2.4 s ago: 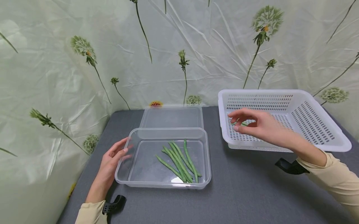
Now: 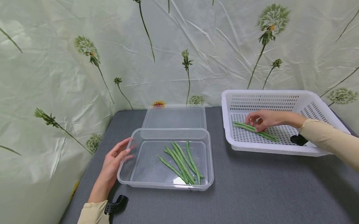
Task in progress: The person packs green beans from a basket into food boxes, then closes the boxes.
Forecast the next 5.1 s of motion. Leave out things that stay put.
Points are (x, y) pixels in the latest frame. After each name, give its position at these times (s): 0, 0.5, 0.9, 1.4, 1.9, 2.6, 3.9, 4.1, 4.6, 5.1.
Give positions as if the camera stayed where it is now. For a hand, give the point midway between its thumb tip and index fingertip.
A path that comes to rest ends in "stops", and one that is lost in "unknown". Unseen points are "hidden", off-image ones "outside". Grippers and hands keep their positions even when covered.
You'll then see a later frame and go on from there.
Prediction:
green bean: (256, 129) (257, 122) (260, 121) (263, 117) (263, 112) (253, 116) (198, 139) (191, 146) (189, 163) (189, 163)
right hand: (251, 129) (254, 122) (255, 118) (258, 114) (260, 108) (250, 112) (195, 137) (187, 144) (183, 152) (186, 152)

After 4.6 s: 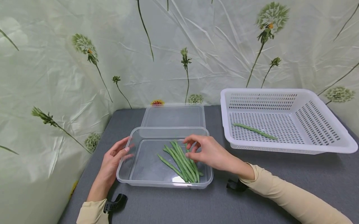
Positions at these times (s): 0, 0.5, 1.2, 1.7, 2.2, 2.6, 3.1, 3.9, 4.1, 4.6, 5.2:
green bean: (255, 130) (255, 130) (255, 130) (255, 130) (255, 130) (255, 130) (255, 130) (256, 119) (256, 117) (258, 112) (260, 109)
right hand: (182, 151) (185, 151) (224, 129) (245, 116) (251, 119) (251, 126) (251, 132) (252, 118) (253, 115) (254, 110) (257, 105)

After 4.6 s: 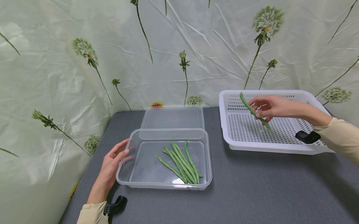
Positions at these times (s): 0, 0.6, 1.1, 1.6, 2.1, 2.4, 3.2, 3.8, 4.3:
green bean: (255, 113) (257, 110) (245, 109) (222, 121) (195, 142) (188, 152) (188, 162) stops
right hand: (252, 111) (254, 106) (243, 107) (219, 121) (192, 143) (184, 153) (185, 153) (195, 135) (198, 122)

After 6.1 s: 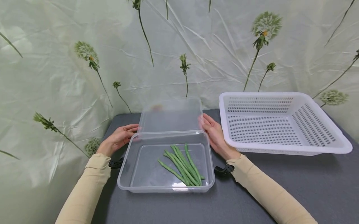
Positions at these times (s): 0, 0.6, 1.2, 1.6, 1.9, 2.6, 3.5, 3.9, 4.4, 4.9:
translucent plastic box lid: (171, 117) (168, 108) (164, 105) (164, 102) (162, 107) (163, 112) (164, 145) (165, 156) (166, 159) (168, 159)
left hand: (136, 130) (134, 125) (128, 120) (124, 119) (121, 122) (119, 125) (121, 133) (123, 144) (125, 147) (127, 147)
right hand: (202, 118) (202, 115) (202, 115) (204, 111) (204, 114) (208, 119) (207, 131) (205, 142) (205, 147) (207, 149)

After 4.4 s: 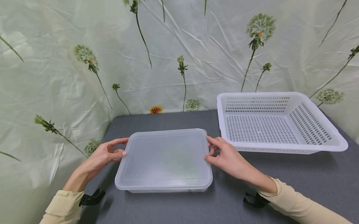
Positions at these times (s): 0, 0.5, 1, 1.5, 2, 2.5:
left hand: (125, 148) (126, 148) (133, 147) (153, 159) (153, 140) (153, 140)
right hand: (203, 146) (205, 149) (199, 151) (172, 164) (172, 163) (175, 139)

